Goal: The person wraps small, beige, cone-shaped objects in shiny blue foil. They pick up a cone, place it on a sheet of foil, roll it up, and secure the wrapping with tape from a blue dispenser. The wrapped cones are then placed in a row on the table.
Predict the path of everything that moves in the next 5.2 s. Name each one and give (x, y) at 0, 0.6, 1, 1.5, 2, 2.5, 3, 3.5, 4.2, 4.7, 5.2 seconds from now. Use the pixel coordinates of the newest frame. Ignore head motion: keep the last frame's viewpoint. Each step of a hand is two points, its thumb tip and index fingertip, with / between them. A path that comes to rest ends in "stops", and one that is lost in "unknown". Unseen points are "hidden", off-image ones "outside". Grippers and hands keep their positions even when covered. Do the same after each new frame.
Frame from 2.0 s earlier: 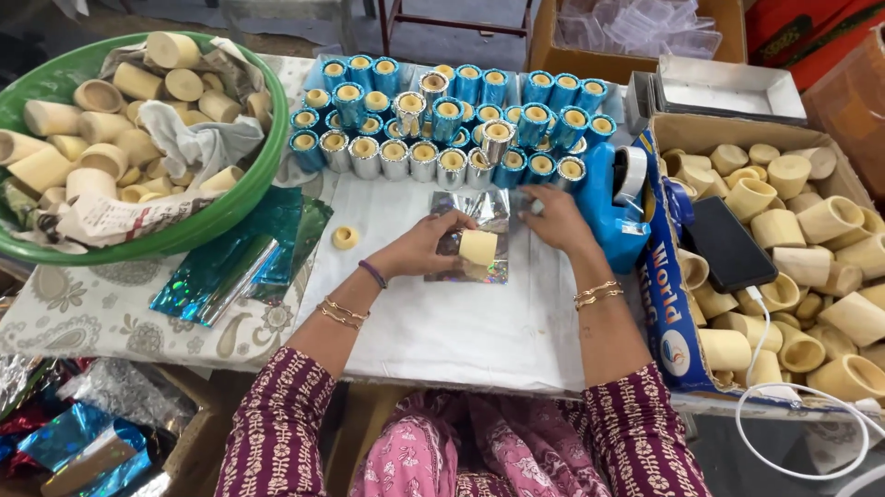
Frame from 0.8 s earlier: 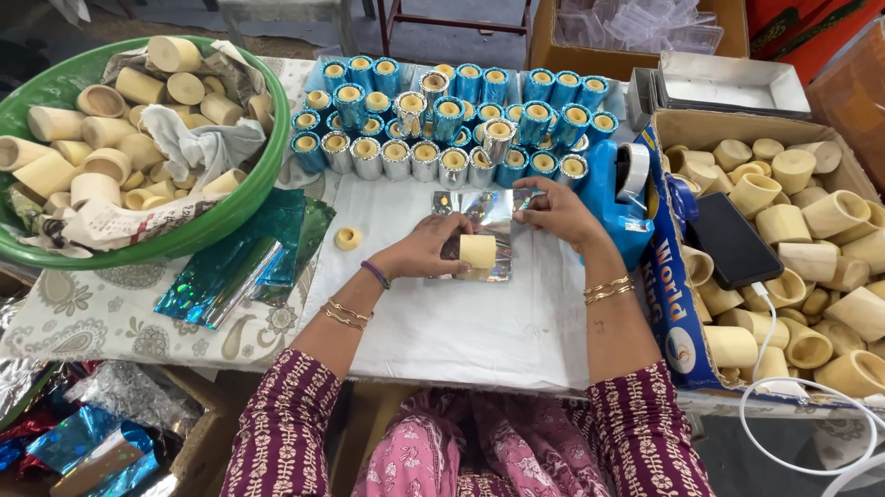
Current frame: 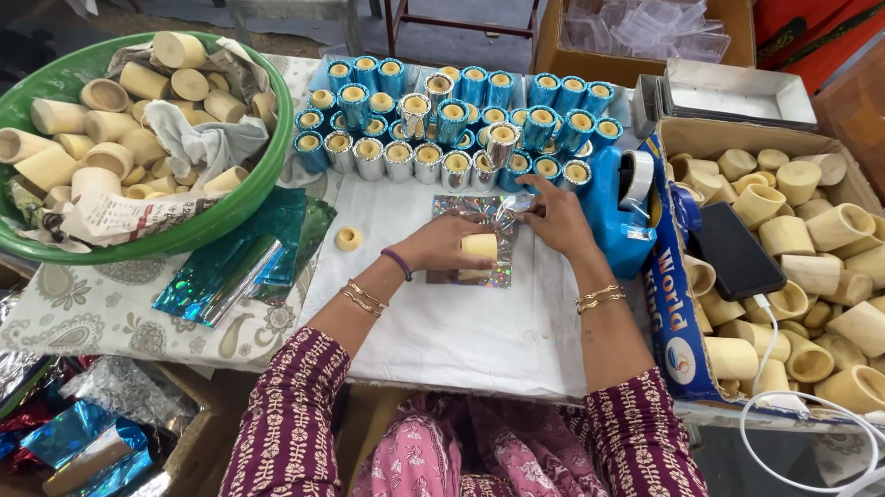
beige wooden cone: (480, 247) (481, 246) (485, 239) (489, 227) hidden hidden hidden hidden hidden hidden hidden
shiny blue and silver foil sheet: (474, 237) (474, 237) (480, 245) (487, 230) (484, 235) (487, 235) (496, 228) (492, 228) stops
left hand: (493, 268)/(497, 232) (488, 261)/(491, 231) (485, 242)/(485, 222) (477, 249)/(486, 220) (476, 227)/(480, 221) (482, 235)/(483, 224) stops
right hand: (518, 219)/(518, 181) (519, 216)/(532, 183) (512, 282)/(508, 267) (500, 246)/(500, 212) (488, 237)/(486, 214) (500, 227)/(503, 218) (651, 218)/(665, 223) (661, 223)/(680, 200) (539, 244)/(542, 233) (494, 226)/(496, 226) (493, 226)/(495, 220)

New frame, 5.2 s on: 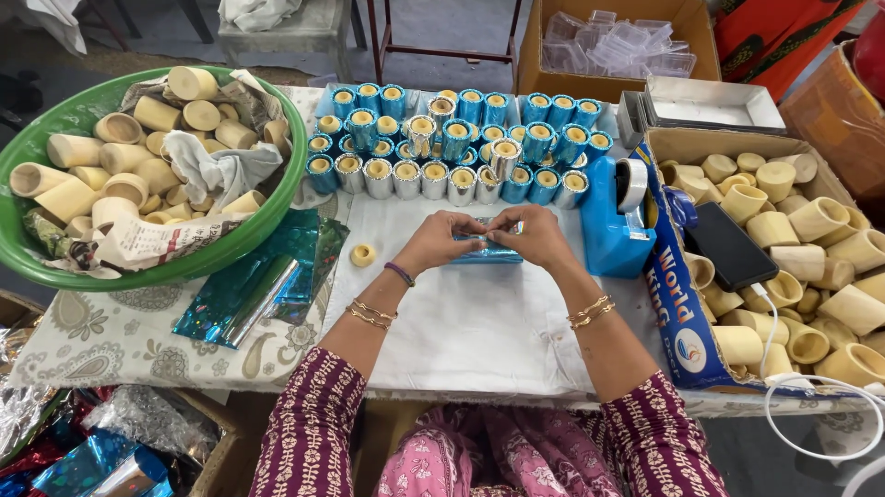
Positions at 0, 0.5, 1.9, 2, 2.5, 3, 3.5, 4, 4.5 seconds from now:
left hand: (483, 247)/(483, 231) (484, 254)/(482, 215) (478, 243)/(483, 213) (478, 244)/(485, 213) (477, 260)/(487, 231) (479, 264)/(485, 247) (477, 262)/(487, 234) (473, 246)/(476, 244) (475, 258)/(480, 240)
right hand: (491, 237)/(493, 231) (497, 227)/(509, 217) (482, 257)/(489, 223) (481, 256)/(494, 193) (482, 261)/(484, 227) (503, 272)/(503, 255) (490, 277)/(489, 233) (486, 270)/(486, 233) (489, 269)/(487, 249)

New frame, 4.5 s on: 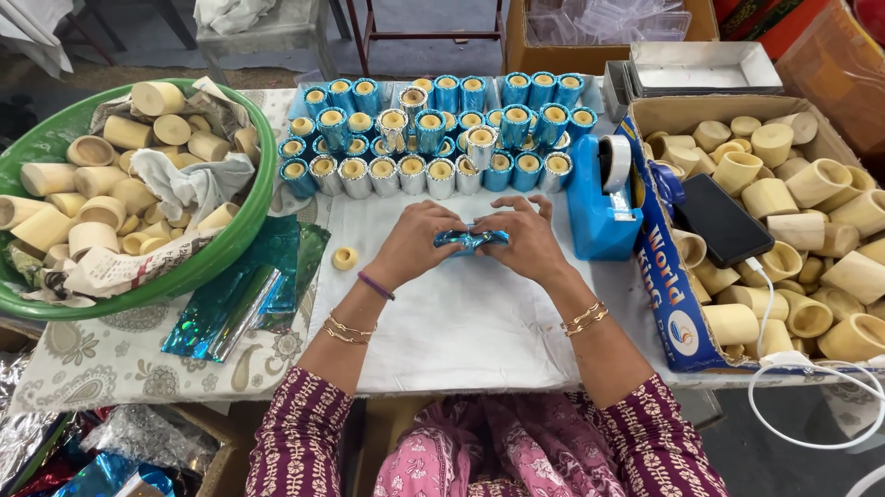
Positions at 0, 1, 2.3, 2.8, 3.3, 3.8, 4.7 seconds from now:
shiny blue and silver foil sheet: (472, 242) (478, 231) (470, 232) (471, 232) (480, 231) (468, 236) (479, 220)
right hand: (478, 257)/(475, 236) (622, 202)/(628, 206) (482, 229)/(503, 213) (477, 228)/(499, 204) (478, 262)/(478, 216) (478, 254)/(468, 218) (616, 195)/(620, 192)

